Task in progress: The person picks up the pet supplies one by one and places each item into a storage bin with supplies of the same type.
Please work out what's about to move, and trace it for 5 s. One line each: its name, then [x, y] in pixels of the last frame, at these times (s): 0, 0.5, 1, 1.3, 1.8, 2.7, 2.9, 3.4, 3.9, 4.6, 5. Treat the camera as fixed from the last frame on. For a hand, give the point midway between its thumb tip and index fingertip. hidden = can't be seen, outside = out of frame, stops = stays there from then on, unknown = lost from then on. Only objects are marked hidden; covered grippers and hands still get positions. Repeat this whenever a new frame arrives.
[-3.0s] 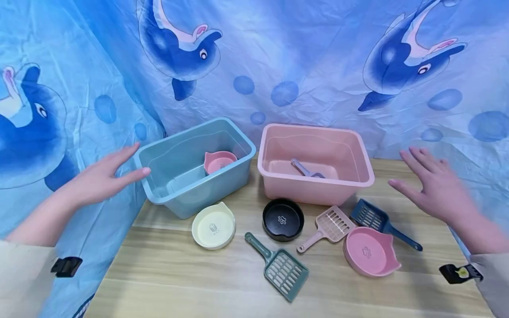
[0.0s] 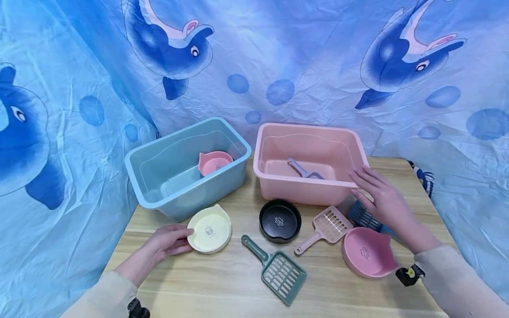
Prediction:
cream cat-ear pet bowl: [209, 230] [209, 230] [205, 233] [204, 237] [199, 214] [172, 153] [172, 160] [176, 180] [179, 183] stops
left hand: [186, 234] [184, 234] [178, 232] [180, 230] [181, 195] [160, 131] [163, 142] [170, 165] [172, 171] [172, 164] [171, 154]

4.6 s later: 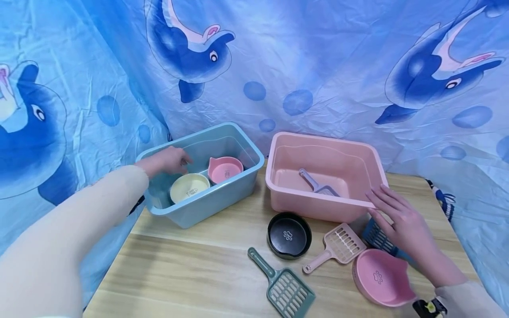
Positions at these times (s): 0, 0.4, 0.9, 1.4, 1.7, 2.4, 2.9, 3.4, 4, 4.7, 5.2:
left hand: [183, 168] [183, 159] [194, 163] [234, 200] [255, 213] [263, 213] [271, 219] [273, 223] [271, 227] [269, 221] [273, 216]

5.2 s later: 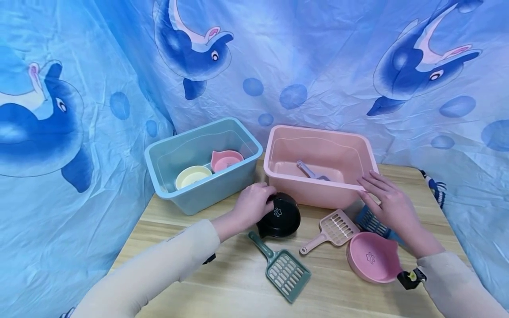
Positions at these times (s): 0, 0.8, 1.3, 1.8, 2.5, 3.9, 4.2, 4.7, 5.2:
black cat-ear pet bowl: [278, 216] [265, 191] [213, 148] [188, 156] [189, 171] [195, 173] stops
left hand: [270, 200] [257, 165] [202, 123] [175, 135] [177, 154] [180, 145] [183, 146] [192, 158] [180, 168]

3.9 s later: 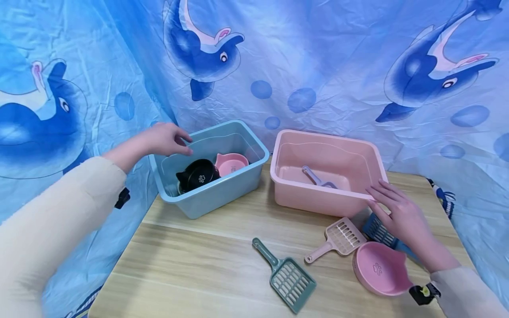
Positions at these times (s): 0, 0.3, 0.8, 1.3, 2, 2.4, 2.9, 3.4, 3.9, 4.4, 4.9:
left hand: [186, 148] [189, 148] [198, 161] [186, 171] [173, 181] [180, 190] stops
right hand: [365, 197] [366, 197] [368, 198] [368, 197] [367, 197] [367, 198] [366, 197] [369, 199] [401, 214] [408, 239] [411, 257]

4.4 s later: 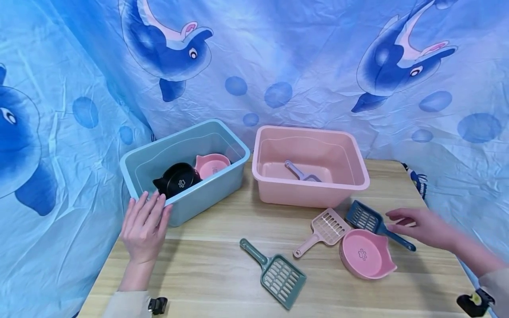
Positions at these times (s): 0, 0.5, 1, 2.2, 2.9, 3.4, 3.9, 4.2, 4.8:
pink cat-ear pet bowl: [366, 254] [366, 254] [366, 254] [365, 254] [366, 254] [369, 230] [346, 183] [302, 151] [221, 139]
right hand: [386, 224] [390, 240] [386, 248] [380, 248] [379, 241] [372, 212] [351, 164] [302, 127] [213, 114]

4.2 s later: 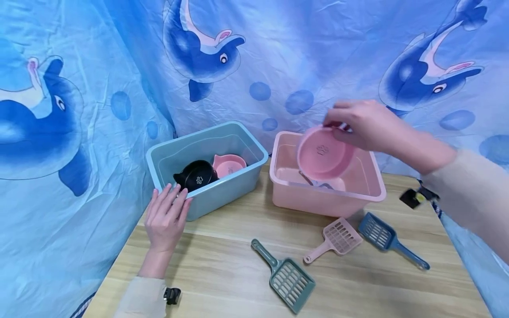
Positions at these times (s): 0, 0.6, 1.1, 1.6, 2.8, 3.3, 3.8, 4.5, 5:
pink cat-ear pet bowl: [324, 153] [245, 138] [229, 157] [232, 165] [237, 166] stops
right hand: [325, 131] [239, 115] [221, 138] [223, 146] [267, 138] [323, 167] [303, 198] [265, 225] [260, 236]

